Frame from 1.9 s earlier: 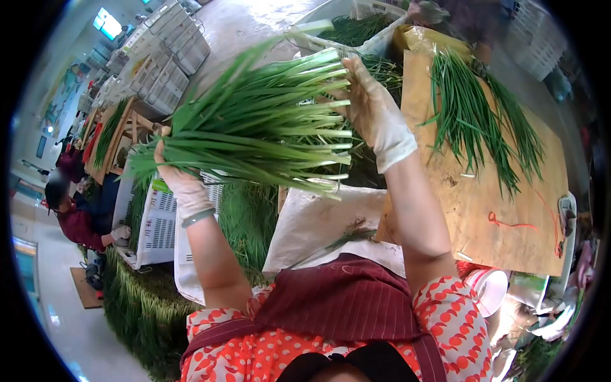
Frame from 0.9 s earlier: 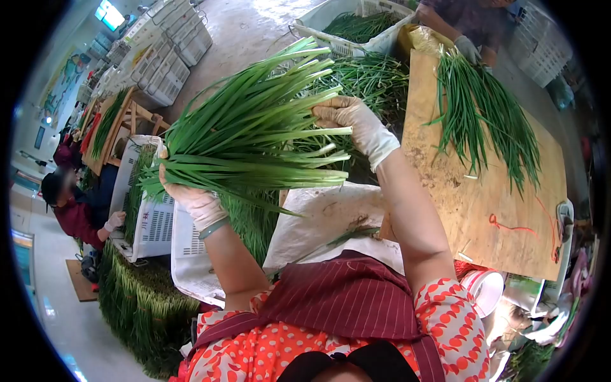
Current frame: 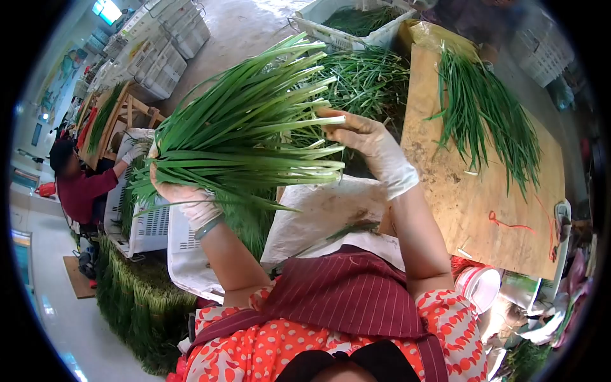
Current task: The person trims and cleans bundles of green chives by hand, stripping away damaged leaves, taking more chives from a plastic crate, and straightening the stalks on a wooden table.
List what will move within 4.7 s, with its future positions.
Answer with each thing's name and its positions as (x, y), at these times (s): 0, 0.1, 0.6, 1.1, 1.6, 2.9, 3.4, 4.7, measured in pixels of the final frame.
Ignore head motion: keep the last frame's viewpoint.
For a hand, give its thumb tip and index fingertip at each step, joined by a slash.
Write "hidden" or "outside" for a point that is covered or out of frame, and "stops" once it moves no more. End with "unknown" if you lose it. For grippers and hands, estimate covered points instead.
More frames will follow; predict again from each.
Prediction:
bunch of green chives: (243, 134) (246, 134) (233, 138) (228, 140) (223, 166) (231, 113) (461, 89) (455, 160)
left hand: (152, 167)/(154, 148) (155, 165)/(155, 150) (149, 171)/(152, 156) (142, 174)/(146, 164) (127, 197)/(129, 202) (118, 92)/(127, 73) outside (455, 92)/(461, 95)
right hand: (336, 126)/(326, 114) (328, 121)/(318, 114) (381, 102)/(373, 97) (297, 201)/(286, 188) (338, 201)/(324, 186) (428, 167)/(424, 158) (531, 168)/(532, 154) (471, 214)/(484, 186)

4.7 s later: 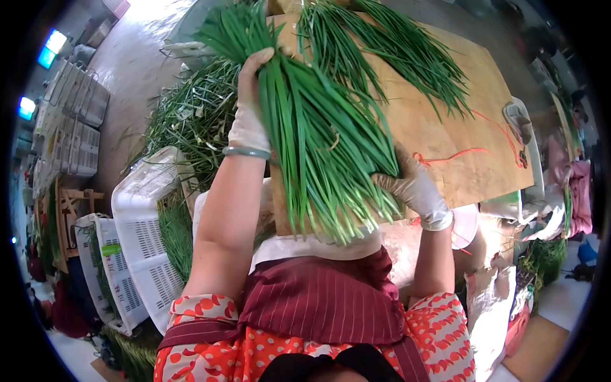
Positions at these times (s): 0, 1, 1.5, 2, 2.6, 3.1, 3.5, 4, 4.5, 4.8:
bunch of green chives: (310, 129) (328, 132) (324, 136) (317, 138) (311, 135) (300, 132) (301, 130) (308, 131) (316, 132) (324, 140)
left hand: (270, 54)/(283, 51) (302, 172)/(284, 140) (305, 188)/(271, 155) (316, 181)/(278, 150) (315, 182)/(261, 153) (310, 184)/(272, 148) (320, 188)/(280, 145) unknown
right hand: (368, 179)/(379, 135) (361, 168)/(375, 144) (355, 153)/(390, 112) (366, 160)/(380, 131) (323, 41)/(329, 40) (238, 32)/(236, 27) (269, 67)/(265, 63) (274, 46)/(276, 41) (295, 29)/(290, 12) (362, 182)/(394, 141)

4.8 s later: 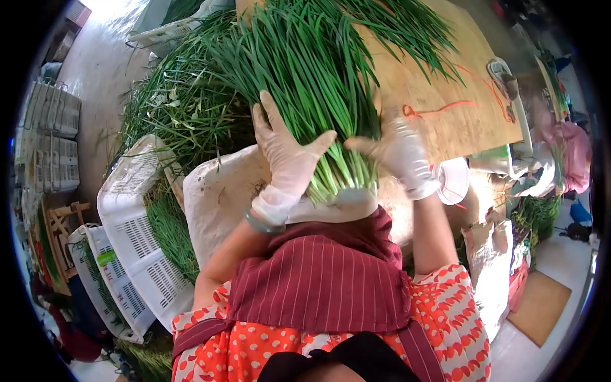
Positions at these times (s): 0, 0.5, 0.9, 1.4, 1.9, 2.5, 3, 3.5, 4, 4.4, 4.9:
bunch of green chives: (310, 95) (320, 105) (320, 102) (309, 106) (301, 110) (311, 102) (309, 96) (307, 94) (307, 91) (312, 84) (308, 82)
left hand: (323, 135)/(261, 95) (292, 145)/(250, 101) (286, 146)/(248, 104) (280, 143)/(248, 101) (294, 144)/(246, 111) (293, 145)/(248, 107) (303, 136)/(251, 104) (305, 135)/(281, 91) (306, 133)/(267, 94) (311, 135)/(295, 91) (352, 140)/(371, 110)
right hand: (355, 136)/(384, 91) (382, 132)/(383, 104) (343, 186)/(336, 182) (346, 147)/(336, 144) (322, 18)/(301, 24) (180, 4)/(193, 5) (352, 101)/(369, 69) (335, 42)/(345, 17) (307, 32)/(304, 28) (294, 11)/(297, 3) (365, 123)/(378, 103)

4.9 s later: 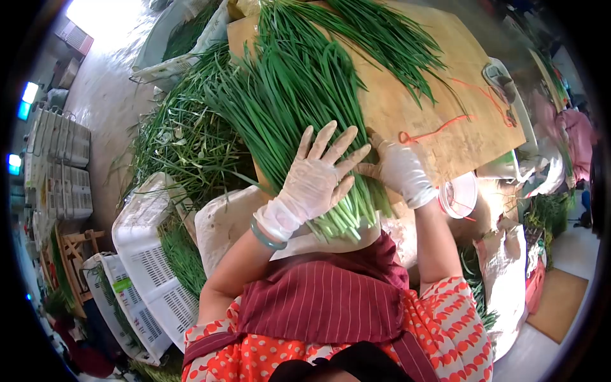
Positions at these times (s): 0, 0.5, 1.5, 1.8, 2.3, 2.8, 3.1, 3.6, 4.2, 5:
bunch of green chives: (301, 124) (317, 131) (308, 137) (296, 134) (310, 135) (315, 137) (318, 138) (310, 140) (261, 158) (274, 77)
left hand: (347, 178)/(362, 148) (338, 180)/(333, 166) (326, 177)/(332, 166) (319, 177)/(325, 169) (315, 170)/(327, 161) unknown
right hand: (359, 159)/(371, 136) (387, 143)/(395, 127) (253, 2)/outside (282, 181)/(290, 174) (316, 210)/(330, 203) unknown

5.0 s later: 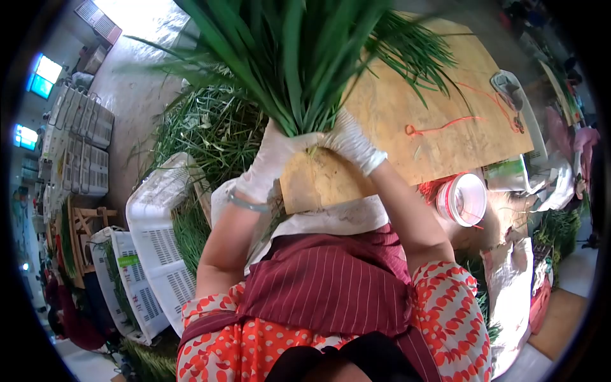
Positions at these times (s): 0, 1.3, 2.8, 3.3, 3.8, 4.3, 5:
bunch of green chives: (296, 62) (310, 112) (152, 150) (123, 194) (146, 197) (139, 204) (128, 139)
left hand: (321, 135)/(305, 99) (330, 172)/(343, 154) (98, 214)/(86, 188) (85, 243)/(76, 224) (85, 251)/(74, 236) (89, 239)/(76, 222) (121, 233)/(100, 218)
right hand: (300, 144)/(313, 84) (338, 150)/(355, 127) outside (266, 104)/(239, 83) (332, 80)/(316, 69) (166, 158)/(161, 145) (268, 24)/(266, 8)

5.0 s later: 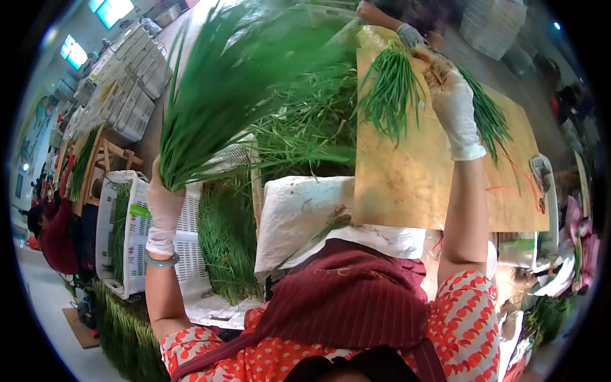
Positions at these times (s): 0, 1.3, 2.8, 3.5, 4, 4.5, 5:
bunch of green chives: (234, 91) (383, 141) (409, 160) (410, 150) (402, 155) (393, 148) (378, 156)
left hand: (178, 177)/(163, 151) (413, 210)/(398, 195) (440, 186)/(450, 172) (432, 197)/(447, 178) (378, 214)/(377, 193) (383, 179)/(383, 178) (381, 178)/(388, 178)
right hand: (420, 66)/(421, 52) (392, 173)/(381, 170) (454, 213)/(463, 201) (463, 267)/(464, 263) (441, 139)/(449, 125) (430, 162)/(435, 160) (380, 195)/(382, 177)

